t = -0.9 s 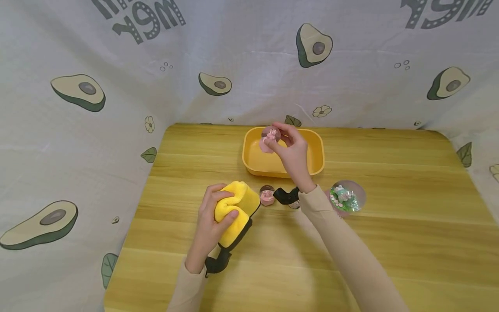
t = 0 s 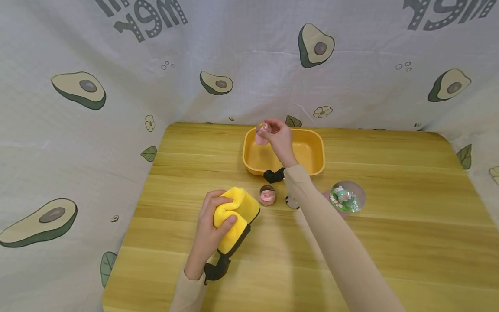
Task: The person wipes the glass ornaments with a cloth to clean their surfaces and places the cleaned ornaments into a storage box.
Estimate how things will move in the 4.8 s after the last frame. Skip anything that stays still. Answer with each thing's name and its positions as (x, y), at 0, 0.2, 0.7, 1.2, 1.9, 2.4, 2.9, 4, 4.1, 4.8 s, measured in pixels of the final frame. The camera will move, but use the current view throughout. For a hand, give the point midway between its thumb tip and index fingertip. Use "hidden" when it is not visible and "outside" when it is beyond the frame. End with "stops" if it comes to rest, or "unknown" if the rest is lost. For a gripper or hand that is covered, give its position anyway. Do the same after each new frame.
small snow globe with pink base: (263, 133) (262, 134) (259, 139) (258, 142) stops
right hand: (271, 125) (270, 127) (267, 131) (267, 134) (265, 136) (267, 134) (274, 124) (288, 156) (288, 160) (283, 186)

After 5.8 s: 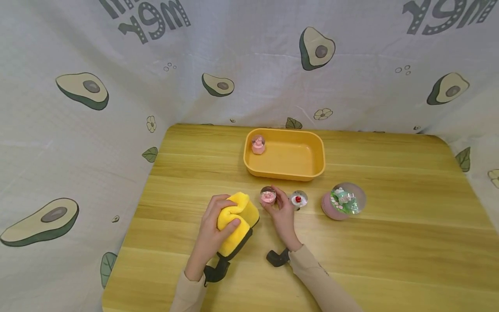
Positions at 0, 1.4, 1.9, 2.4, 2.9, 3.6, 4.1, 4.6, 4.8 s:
yellow cleaning cloth with dark edge: (238, 223) (240, 218) (247, 213) (252, 212) (253, 210) (258, 210) stops
small snow globe with faceted pink base: (268, 196) (272, 193) (276, 194) (277, 195) (273, 198) (272, 204) (274, 205) stops
left hand: (248, 214) (250, 209) (257, 202) (260, 198) (261, 195) (268, 198) (271, 203) (273, 205) (275, 208)
right hand: (277, 195) (278, 196) (283, 197) (287, 197) (290, 200) (287, 212) (288, 211) (290, 207) (289, 204)

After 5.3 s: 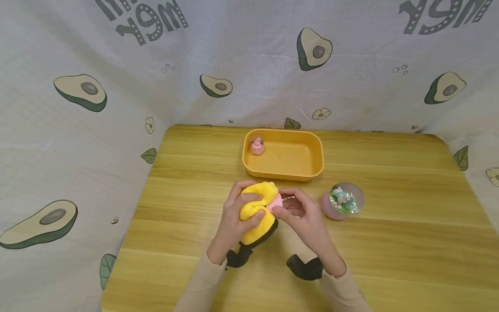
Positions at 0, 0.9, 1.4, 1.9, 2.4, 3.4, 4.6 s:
left hand: (272, 206) (270, 197) (270, 198) (273, 204) (281, 211) (273, 199) (276, 205)
right hand: (285, 202) (284, 215) (285, 222) (292, 212) (294, 198) (288, 213) (293, 206)

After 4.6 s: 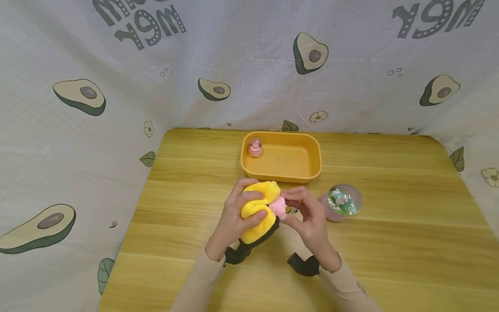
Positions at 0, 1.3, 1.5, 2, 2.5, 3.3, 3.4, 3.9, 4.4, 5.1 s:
small snow globe with faceted pink base: (275, 206) (270, 210) (269, 212) (272, 213) (272, 210) (276, 206) (277, 205) (284, 194) (289, 191) (290, 198)
left hand: (273, 207) (269, 201) (269, 202) (270, 207) (271, 210) (275, 209) (275, 208) (263, 197) (262, 195) (268, 198)
right hand: (291, 207) (283, 222) (283, 231) (286, 227) (289, 216) (293, 201) (294, 201) (305, 194) (305, 196) (302, 199)

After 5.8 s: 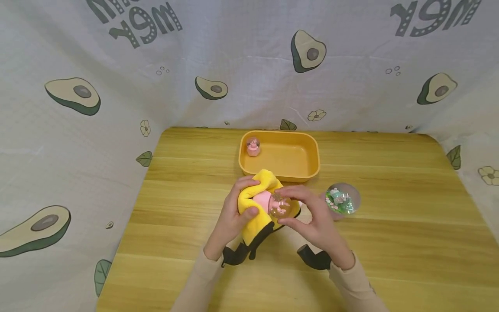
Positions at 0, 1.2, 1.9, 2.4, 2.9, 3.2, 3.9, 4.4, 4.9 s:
left hand: (268, 196) (276, 205) (273, 198) (276, 202) (281, 208) (282, 209) (273, 198) (275, 202) (283, 210)
right hand: (291, 210) (289, 206) (283, 220) (291, 212) (294, 199) (293, 198) (285, 217) (288, 216) (293, 203)

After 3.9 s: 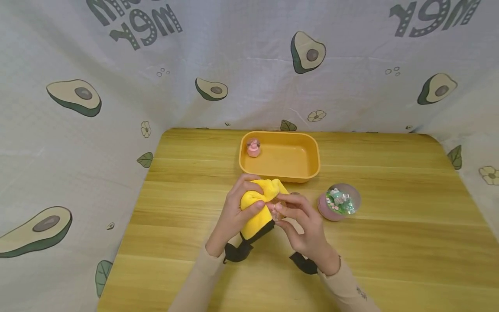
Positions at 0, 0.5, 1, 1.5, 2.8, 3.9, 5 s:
small snow globe with faceted pink base: (274, 210) (276, 209) (277, 206) (281, 208) (273, 208) (282, 197) (280, 151)
left hand: (272, 199) (275, 202) (283, 210) (287, 214) (274, 201) (279, 205) (267, 203)
right hand: (285, 217) (288, 216) (293, 203) (293, 201) (285, 218) (294, 192) (290, 144)

